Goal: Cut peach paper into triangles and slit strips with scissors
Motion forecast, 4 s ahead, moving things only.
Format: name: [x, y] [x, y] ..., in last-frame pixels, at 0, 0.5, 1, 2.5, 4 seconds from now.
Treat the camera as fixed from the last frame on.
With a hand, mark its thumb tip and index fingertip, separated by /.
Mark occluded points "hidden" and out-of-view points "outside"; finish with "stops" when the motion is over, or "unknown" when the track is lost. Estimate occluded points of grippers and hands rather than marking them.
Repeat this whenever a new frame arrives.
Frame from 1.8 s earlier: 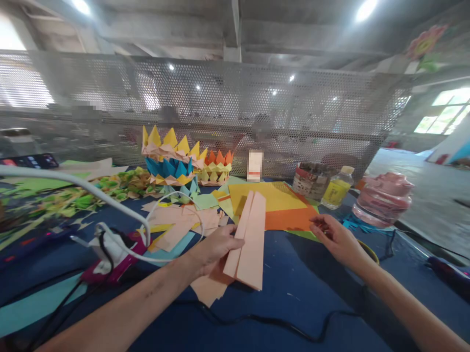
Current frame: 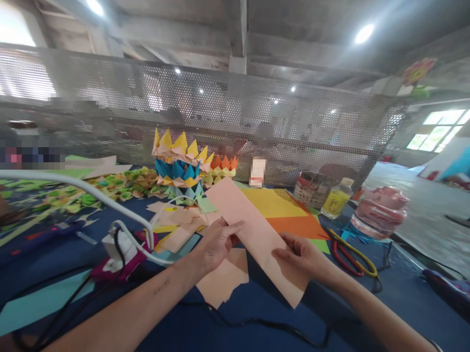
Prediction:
folded peach paper strip: [257, 240] [253, 229] [256, 222] [250, 240] [228, 206]
scissors with red and yellow handles: [349, 253] [349, 253] [349, 253] [337, 235] [258, 269]
left hand: [248, 222]/[247, 219] [242, 218]/[240, 217] [251, 229]/[252, 219] [260, 240]/[258, 231] [231, 209]/[228, 207]
right hand: [274, 250]/[271, 249] [288, 246]/[286, 247] [302, 232]/[303, 234] [334, 239]/[339, 232] [285, 267]/[265, 288]

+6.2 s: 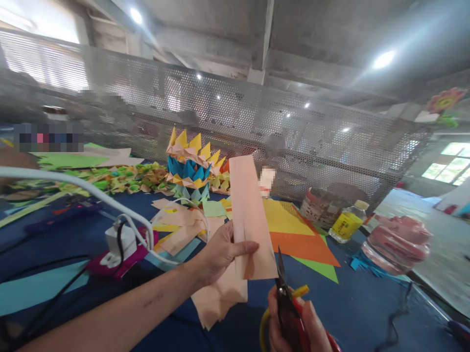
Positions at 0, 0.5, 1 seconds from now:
left hand: [262, 247]/[263, 231] [266, 251]/[267, 233] [267, 257]/[270, 241]

